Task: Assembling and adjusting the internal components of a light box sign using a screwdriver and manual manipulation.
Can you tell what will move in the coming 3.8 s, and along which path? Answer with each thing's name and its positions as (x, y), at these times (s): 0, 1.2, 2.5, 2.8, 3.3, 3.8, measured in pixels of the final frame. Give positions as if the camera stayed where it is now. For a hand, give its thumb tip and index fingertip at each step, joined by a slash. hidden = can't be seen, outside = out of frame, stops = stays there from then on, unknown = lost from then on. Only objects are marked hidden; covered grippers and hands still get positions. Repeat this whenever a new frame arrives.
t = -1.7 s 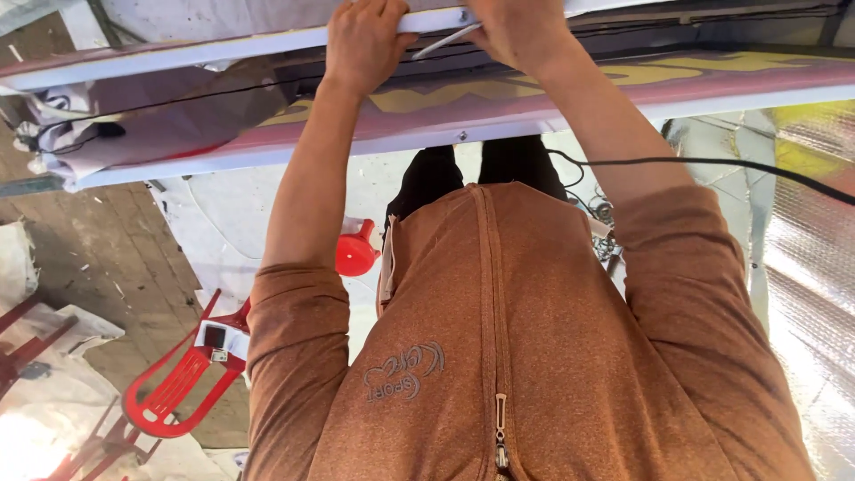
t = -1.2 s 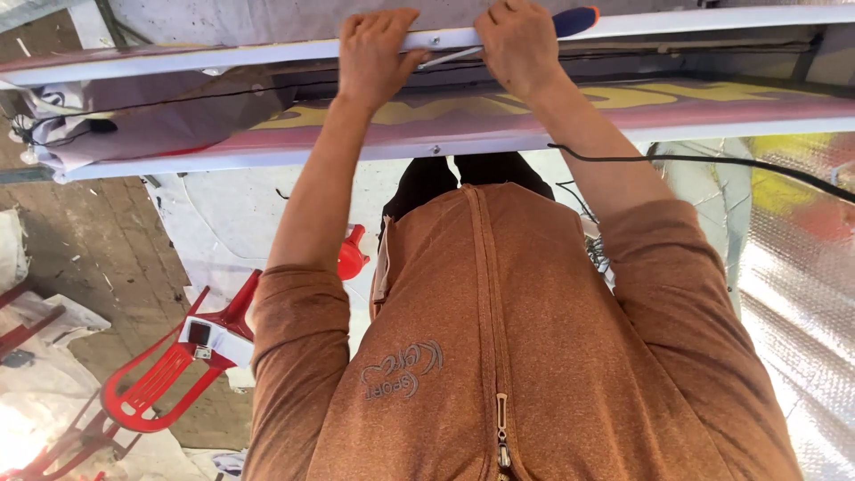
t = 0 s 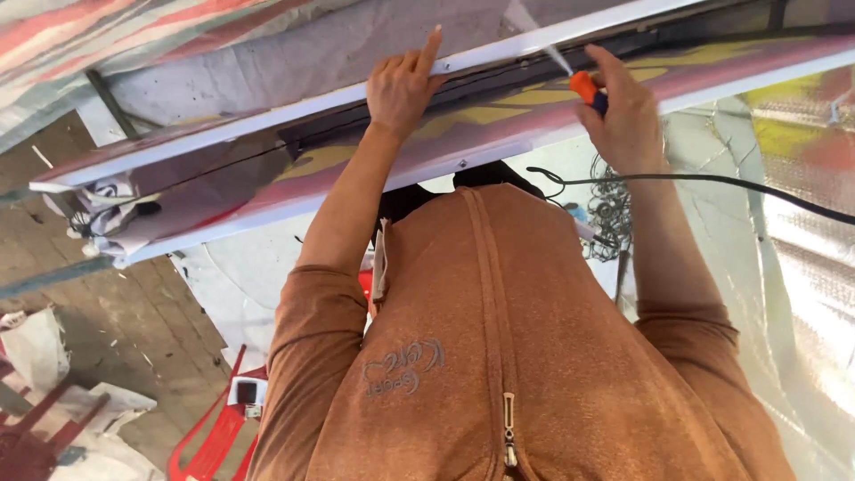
orange and blue screwdriver: (574, 77) (487, 97) (454, 58) stops
long white edge trim strip: (458, 61) (433, 56) (435, 59) (434, 58) (432, 58) (426, 59)
left hand: (440, 77)/(435, 29) (412, 66)/(417, 46) (414, 70)/(416, 49) (411, 69)/(415, 47) (408, 70)/(415, 48) (399, 63)/(414, 39)
right hand: (579, 109)/(590, 52) (503, 113)/(496, 97) (475, 63)/(478, 44) (475, 63)/(484, 34) (474, 67)/(484, 42) (479, 69)/(482, 33)

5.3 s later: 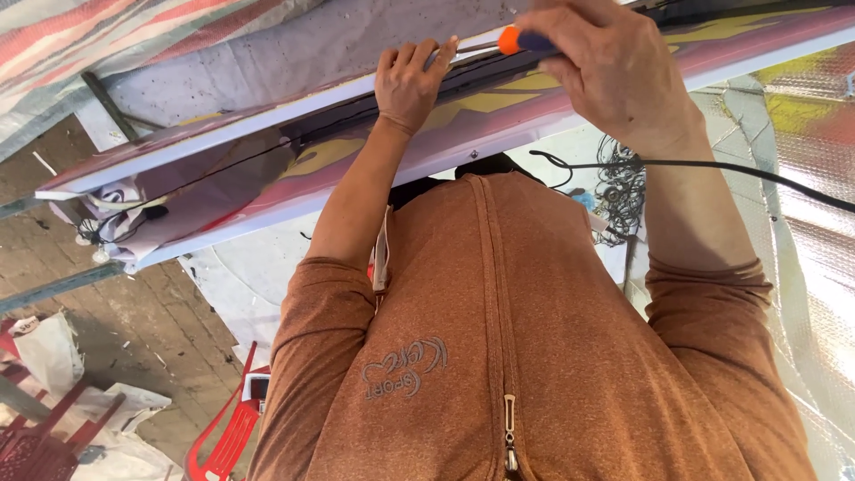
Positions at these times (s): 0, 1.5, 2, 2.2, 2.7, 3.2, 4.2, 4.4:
orange and blue screwdriver: (510, 40) (508, 32) (507, 41) (510, 48) (506, 43) (498, 40) outside outside
long white edge trim strip: (468, 48) (555, 41) (565, 52) (571, 55) (568, 60) (522, 89) (359, 167) (359, 167)
left hand: (434, 54)/(451, 39) (439, 64)/(454, 40) (445, 64)/(453, 42) (442, 64)/(452, 43) (437, 64)/(451, 42) (443, 63)/(449, 40) (412, 125)/(403, 91) (302, 158)/(289, 140)
right hand: (529, 61)/(527, 13) (502, 77)/(509, 24) (499, 80)/(498, 44) (504, 78)/(505, 45) (507, 64)/(490, 35) (495, 69)/(512, 18) outside outside

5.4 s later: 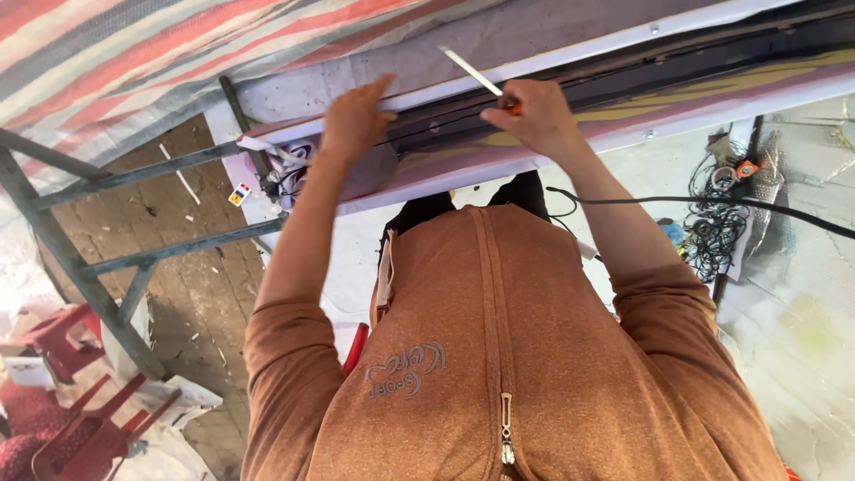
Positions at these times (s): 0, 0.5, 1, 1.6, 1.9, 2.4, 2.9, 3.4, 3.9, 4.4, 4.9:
orange and blue screwdriver: (500, 94) (552, 98) (548, 103) (545, 105) (545, 109) (544, 112) (542, 109) stops
long white edge trim strip: (652, 29) (584, 52) (614, 39) (630, 16) (657, 13) (660, 9) (648, 15) (649, 12) (664, 10) (645, 17) (650, 19)
left hand: (386, 115)/(384, 75) (272, 156)/(274, 157) (279, 150)/(276, 142) (286, 127)/(289, 114) (279, 132)/(284, 110) (239, 146)/(237, 127) (257, 142)/(256, 141) (264, 143)/(259, 140) (269, 142)/(258, 124) (272, 133)/(266, 120) (277, 130)/(263, 124)
right hand: (490, 114)/(506, 112) (538, 110)/(545, 123) (531, 112)/(537, 127) (531, 119)/(537, 127) (531, 123)/(536, 130) (529, 124)/(535, 132) (527, 123)/(533, 129) (527, 124)/(532, 130) (523, 127)/(529, 132) stops

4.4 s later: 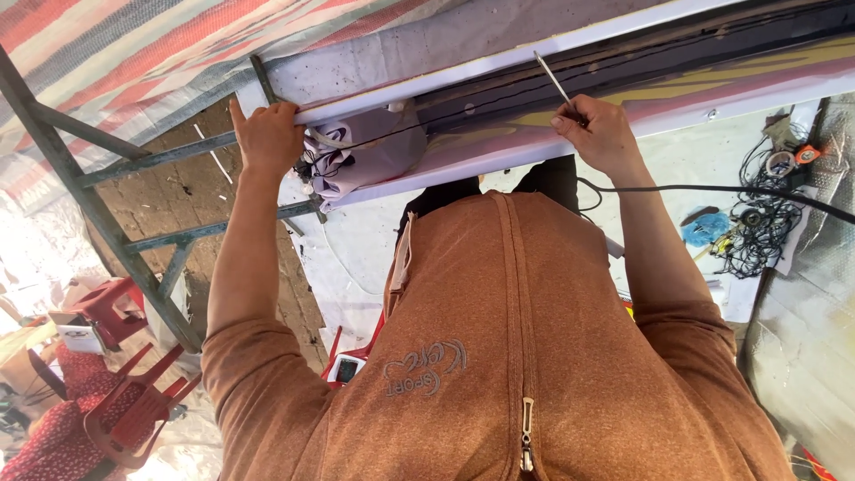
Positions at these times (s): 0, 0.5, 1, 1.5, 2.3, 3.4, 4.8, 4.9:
orange and blue screwdriver: (568, 100) (568, 103) (573, 106) (580, 109) (489, 66) (435, 70) (515, 52) (514, 52)
long white edge trim strip: (695, 5) (684, 10) (670, 22) (653, 22) (648, 17) outside (692, 3) (684, 5)
left hand: (298, 124)/(292, 111) (303, 121)/(289, 115) (305, 132)/(297, 107) (371, 109)/(363, 89) (384, 100)/(377, 60) (379, 97)/(371, 79) (447, 80)/(439, 63) (445, 83)/(437, 63)
right hand: (554, 120)/(560, 123) (553, 123)/(559, 124) (557, 127)/(562, 127) (563, 129)/(566, 126) (470, 69)/(471, 57) (415, 72)/(418, 67) (483, 71)/(487, 53) (480, 73)/(489, 56)

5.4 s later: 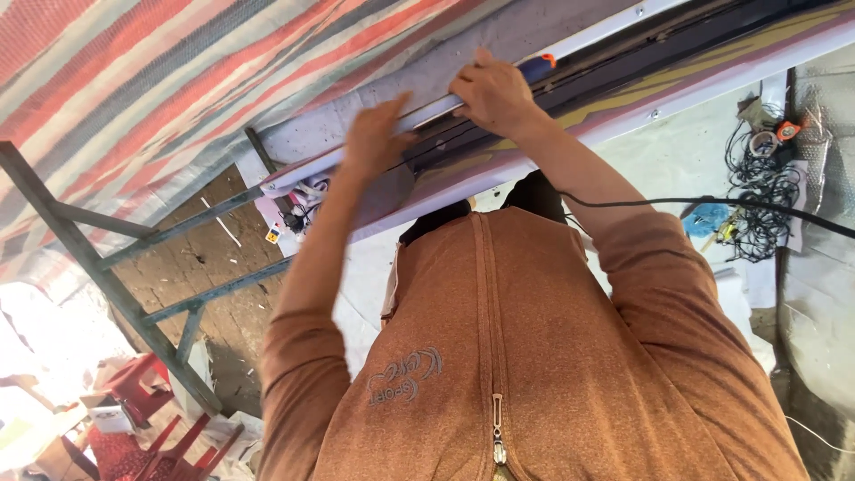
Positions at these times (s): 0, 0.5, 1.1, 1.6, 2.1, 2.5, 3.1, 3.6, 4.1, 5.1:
orange and blue screwdriver: (488, 88) (494, 94) (466, 100) (447, 103) (485, 114) (671, 151) (683, 251) (743, 225) (721, 143) (621, 141)
long white edge trim strip: (640, 11) (655, 10) (627, 22) (653, 16) (636, 17) (574, 29) (496, 79) (505, 85) (586, 97) (552, 127)
left hand: (405, 137)/(402, 92) (320, 156)/(309, 144) (371, 139)/(362, 109) (376, 140)/(366, 126) (376, 146)/(365, 117) (437, 119)/(434, 96) (489, 80)/(480, 62) (507, 93)/(503, 73) (531, 131)/(540, 109) (550, 148)/(551, 120)
right hand: (461, 106)/(461, 85) (459, 93)/(456, 83) (439, 104)/(437, 95) (422, 110)/(426, 104) (458, 104)/(459, 101) (650, 127)/(664, 116) (680, 228)/(668, 222) (736, 230)/(740, 210) (737, 174)/(734, 139) (639, 151)/(626, 142)

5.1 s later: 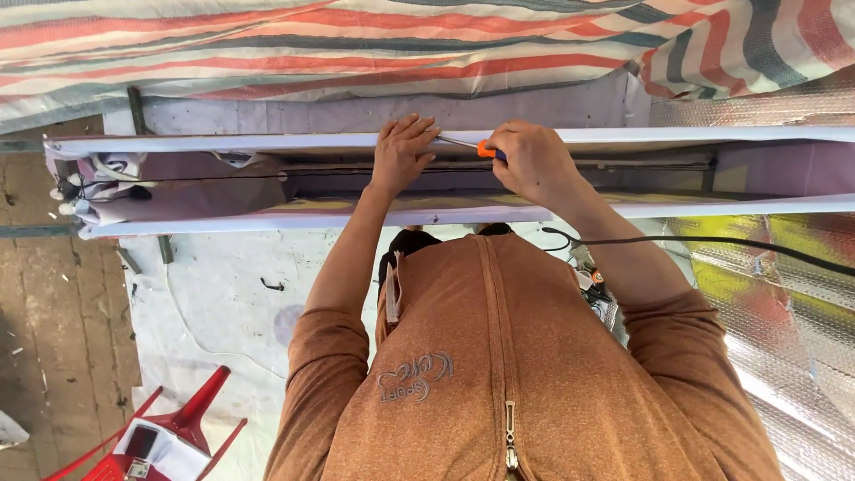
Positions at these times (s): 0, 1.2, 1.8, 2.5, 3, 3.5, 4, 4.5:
orange and blue screwdriver: (484, 148) (465, 119) stops
left hand: (433, 157)/(439, 129) (434, 146)/(439, 126) (431, 137)/(438, 128) stops
right hand: (495, 162)/(487, 151) (470, 121)/(484, 102) (470, 124)/(476, 108) (479, 124)/(474, 97) (485, 127)/(478, 101) (475, 128)/(475, 96) (475, 121)/(481, 94) (479, 122)/(477, 99)

